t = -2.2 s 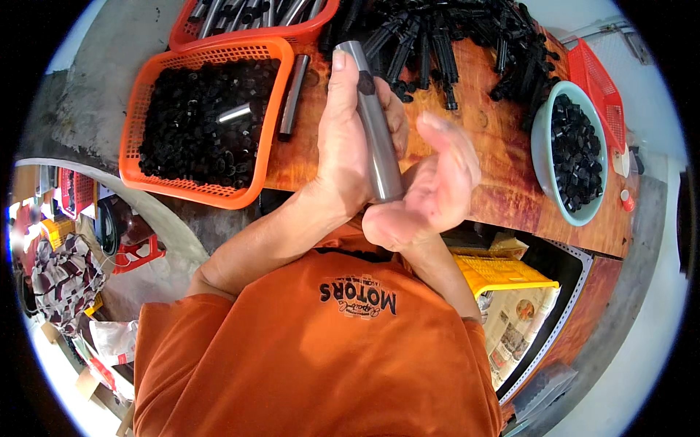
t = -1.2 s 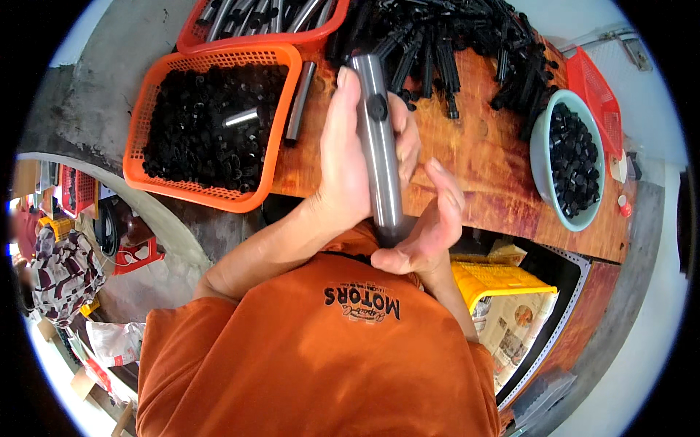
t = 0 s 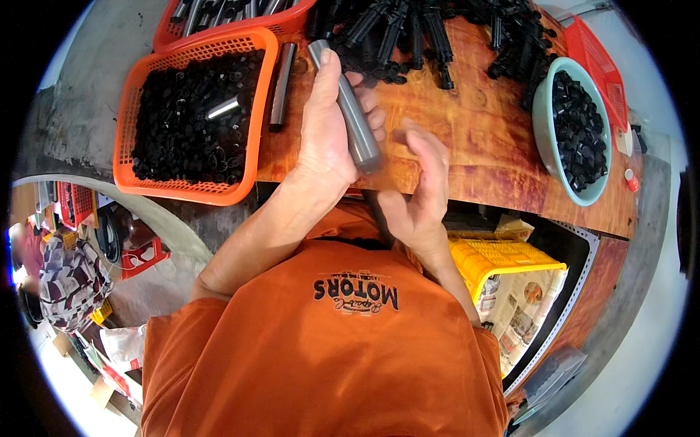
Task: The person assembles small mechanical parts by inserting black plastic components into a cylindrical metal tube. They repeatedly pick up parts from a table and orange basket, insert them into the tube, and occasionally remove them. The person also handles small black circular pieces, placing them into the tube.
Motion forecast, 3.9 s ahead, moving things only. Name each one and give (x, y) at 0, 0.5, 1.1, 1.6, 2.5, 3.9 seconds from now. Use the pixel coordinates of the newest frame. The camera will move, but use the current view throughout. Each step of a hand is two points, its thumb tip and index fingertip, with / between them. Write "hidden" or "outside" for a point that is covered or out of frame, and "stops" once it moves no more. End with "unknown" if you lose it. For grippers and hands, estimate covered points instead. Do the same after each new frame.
steel tube with oval side hole: (347, 106) (374, 116) (401, 129) (363, 142) (390, 163) (380, 182)
left hand: (324, 54)/(357, 82) (367, 81)/(383, 99) (390, 98)/(401, 115) (364, 111)/(385, 122) (396, 141)/(410, 144) (388, 176)/(406, 176)
right hand: (380, 189)/(413, 133) (381, 188)/(428, 109) (367, 204)/(396, 120) (552, 100)/(564, 111) (579, 98)/(572, 89) (462, 145)/(464, 106)

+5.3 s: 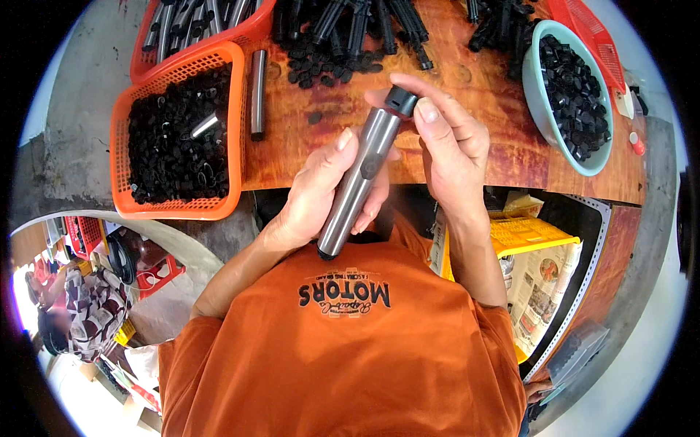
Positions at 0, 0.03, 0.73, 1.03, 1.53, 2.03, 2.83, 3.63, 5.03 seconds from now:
steel tube with oval side hole: (360, 180) (359, 181) (339, 159) (312, 133) (313, 131) (324, 133) (307, 158) (324, 160) (337, 158)
round black plastic end cap: (401, 102) (401, 102) (423, 100) (461, 74) stops
left hand: (340, 127)/(398, 155) (339, 127)/(397, 155) (309, 106)/(363, 126) (278, 83)/(315, 97) (280, 82)/(316, 96) (294, 85)/(328, 99) (284, 112)/(318, 127) (312, 116)/(336, 132) (319, 115)/(344, 127)
right hand: (423, 105)/(393, 78) (422, 105)/(393, 78) (425, 107)/(428, 91) (412, 122)/(427, 89) (328, 210)/(361, 99) (335, 206)/(350, 113) (388, 77)/(385, 68) (351, 126)/(345, 115) (352, 143)/(357, 129)

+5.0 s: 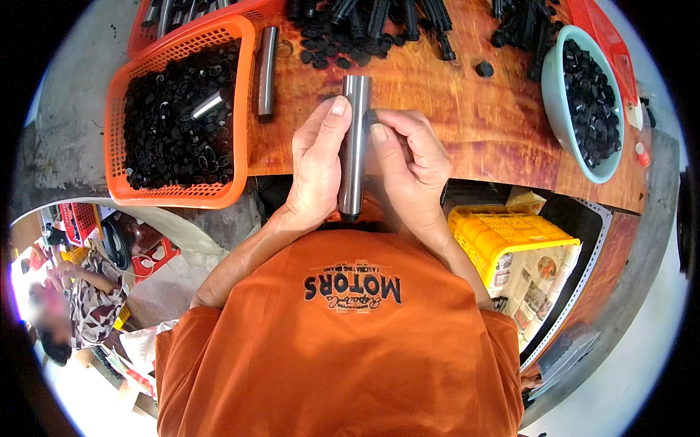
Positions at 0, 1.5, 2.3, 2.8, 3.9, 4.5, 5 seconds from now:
steel tube with oval side hole: (354, 146) (365, 149) (364, 154) (359, 152) (367, 161) (367, 160) (375, 161)
small black oval button: (372, 117) (384, 121) (382, 127) (373, 124) (387, 132) stops
left hand: (338, 99)/(363, 113) (357, 108)/(371, 103) (348, 107)/(376, 118) (341, 107)/(371, 114) (355, 117)/(376, 126) (357, 121)/(376, 120) (364, 117)/(383, 126)
right hand: (371, 131)/(378, 117) (384, 132)/(384, 109) (386, 142)/(390, 123) (379, 147)/(382, 125) (389, 145)/(393, 133) (386, 147)/(394, 130) (395, 152)/(397, 133)

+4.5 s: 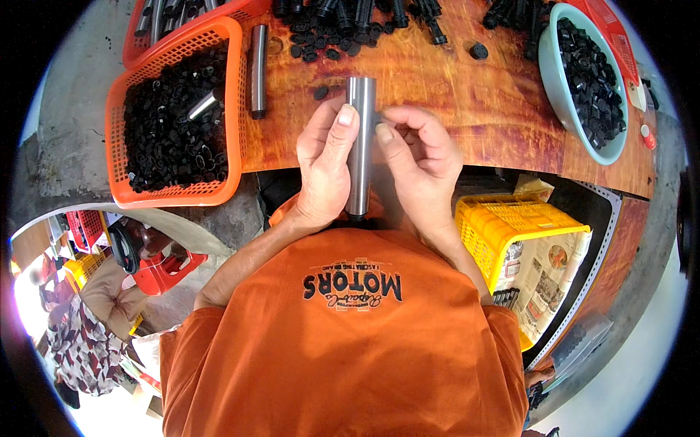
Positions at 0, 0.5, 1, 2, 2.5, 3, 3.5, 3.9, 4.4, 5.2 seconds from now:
steel tube with oval side hole: (360, 147) (368, 148) (375, 139) (380, 150) (381, 149) (375, 147) (373, 150) (373, 147) (367, 147) (363, 154)
small black oval button: (378, 118) (384, 121) (389, 114) (399, 123) (399, 123) (394, 124) (395, 127) (393, 119) (387, 122) (405, 128)
left hand: (346, 108)/(367, 107) (353, 103)/(375, 112) (362, 94)/(387, 105) (373, 109)/(391, 116) (375, 111)/(391, 110) (364, 106)/(385, 106) (366, 107)/(383, 113) (361, 103)/(384, 114) (344, 101)/(380, 103) (356, 102)/(381, 122)
right hand: (379, 133)/(386, 115) (389, 138)/(389, 118) (391, 152)/(395, 112) (399, 137)/(403, 121) (399, 135)/(403, 119) (397, 140)/(400, 127) (393, 134)/(394, 120) (388, 133)/(395, 116) (385, 139)/(395, 111) (405, 138)/(408, 120)

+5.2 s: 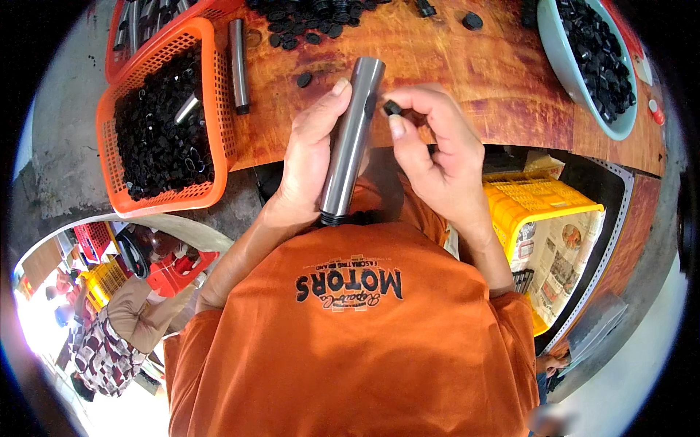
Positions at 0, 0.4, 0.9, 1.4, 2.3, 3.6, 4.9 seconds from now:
steel tube with oval side hole: (351, 140) (348, 150) (355, 145) (359, 138) (362, 140) (357, 138) (343, 129)
small black oval button: (393, 108) (372, 117) (372, 116) (382, 108) (385, 111) (380, 109) (362, 103)
left hand: (338, 85)/(367, 104) (339, 95)/(376, 118) (344, 90)/(376, 114) (343, 83)/(375, 93) (343, 93)/(376, 95) (342, 87)/(380, 90) (329, 84)/(358, 91)
right hand: (394, 119)/(395, 98) (383, 116)/(377, 99) (380, 123)/(378, 105) (385, 120)/(392, 104) (383, 130)/(396, 106) (379, 126)/(385, 109) (372, 132)/(362, 93)

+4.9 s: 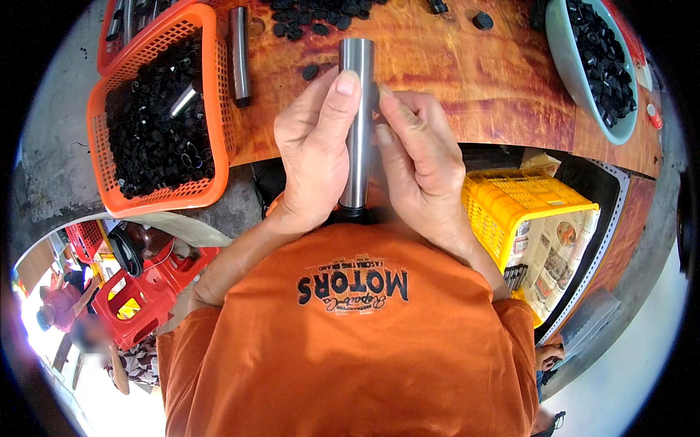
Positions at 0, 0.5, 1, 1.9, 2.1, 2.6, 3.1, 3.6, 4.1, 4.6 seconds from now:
steel tube with oval side hole: (355, 126) (358, 133) (359, 133) (363, 133) (363, 133) (356, 132) (349, 141) (356, 140) (353, 140) (327, 115)
small black oval button: (376, 99) (385, 103) (383, 103) (384, 104) (386, 102) (379, 101) (413, 85) (435, 75) (428, 69) (427, 71)
left hand: (344, 78)/(371, 87) (347, 86)/(375, 91) (335, 77)/(380, 88) (347, 76)/(381, 89) (357, 83)/(379, 90) (348, 81)/(374, 96) (340, 83)/(371, 111) (337, 80)/(400, 96) (328, 82)/(401, 96) (302, 56)/(335, 73)
right hand: (384, 130)/(377, 89) (385, 120)/(383, 105) (382, 120)/(394, 93) (388, 121)/(387, 101) (388, 108)/(392, 100) (380, 114)/(384, 100) (389, 118)/(380, 97) (439, 80)/(438, 63) (433, 77)/(432, 57) (351, 203)/(370, 119)

